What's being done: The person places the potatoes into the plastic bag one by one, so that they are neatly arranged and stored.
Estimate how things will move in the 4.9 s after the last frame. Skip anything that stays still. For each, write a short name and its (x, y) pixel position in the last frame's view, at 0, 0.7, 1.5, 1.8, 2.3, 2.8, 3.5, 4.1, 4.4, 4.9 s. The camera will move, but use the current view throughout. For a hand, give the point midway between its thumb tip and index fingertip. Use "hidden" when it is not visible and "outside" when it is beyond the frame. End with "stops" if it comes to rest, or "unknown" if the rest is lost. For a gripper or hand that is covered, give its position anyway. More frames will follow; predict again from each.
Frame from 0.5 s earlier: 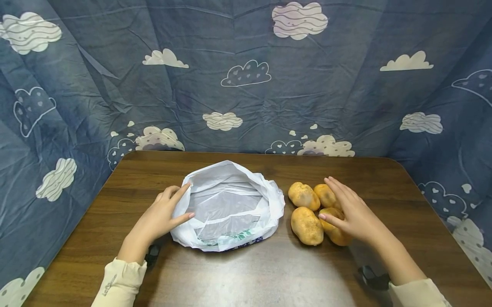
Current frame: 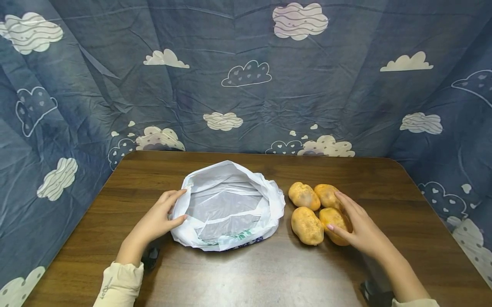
yellow potato: (335, 226) (336, 225) (337, 224) (337, 219) (329, 206) (306, 196) (270, 186) (236, 184) (225, 184) (217, 185)
right hand: (337, 208) (341, 219) (343, 220) (344, 215) (336, 204) (314, 194) (275, 185) (242, 183) (231, 183) (222, 183)

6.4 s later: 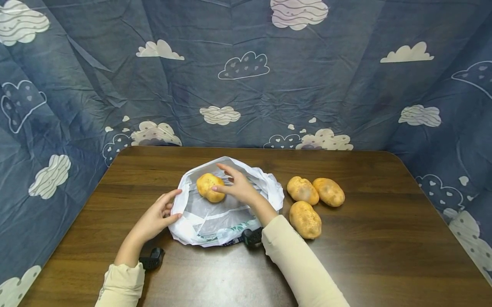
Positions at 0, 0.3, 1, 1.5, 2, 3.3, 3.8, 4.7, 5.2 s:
yellow potato: (305, 220) (305, 220) (305, 220) (305, 220) (305, 220) (304, 219) (304, 219) (302, 217) (300, 211)
right hand: (223, 175) (225, 173) (241, 169) (264, 173) (286, 184) (312, 211) (311, 215) (311, 214) (308, 210)

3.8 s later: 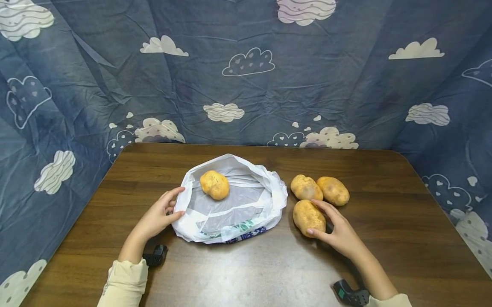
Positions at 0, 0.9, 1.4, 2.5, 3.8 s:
yellow potato: (309, 218) (308, 216) (305, 210) (278, 189) (243, 177)
right hand: (315, 214) (315, 213) (312, 209) (285, 188) (250, 174)

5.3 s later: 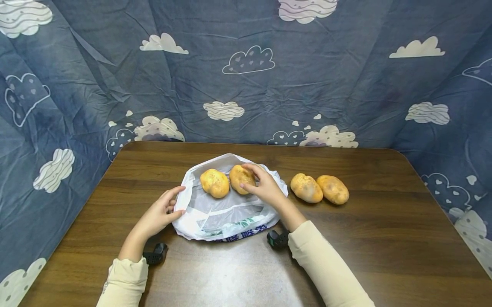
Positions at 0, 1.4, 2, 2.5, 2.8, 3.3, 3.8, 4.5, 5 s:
right hand: (248, 175) (277, 173) (296, 177) (312, 177) (322, 175) (335, 177) (341, 181) (341, 183) (345, 180)

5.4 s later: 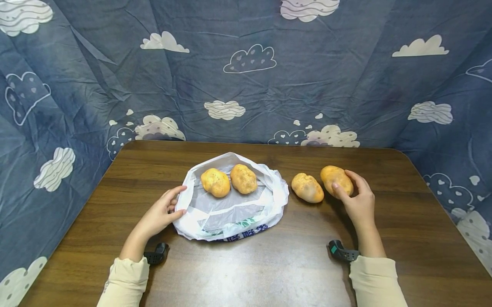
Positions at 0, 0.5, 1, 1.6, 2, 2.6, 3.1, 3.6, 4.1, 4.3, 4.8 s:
yellow potato: (337, 182) (328, 179) (313, 179) (287, 185) (269, 191) (249, 194) (235, 199) (224, 204) (218, 208) stops
right hand: (346, 177) (336, 175) (322, 177) (296, 184) (276, 190) (256, 193) (242, 197) (230, 201) (225, 203) stops

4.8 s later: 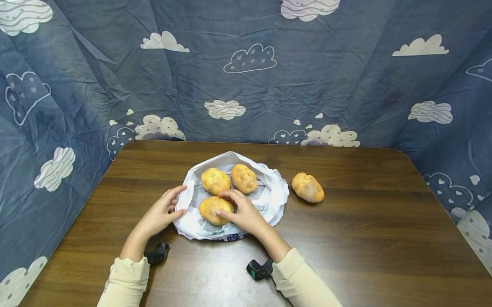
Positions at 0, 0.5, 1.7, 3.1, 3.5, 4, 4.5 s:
right hand: (225, 202) (231, 198) (286, 177) (317, 179) (316, 180) (317, 179) (315, 175)

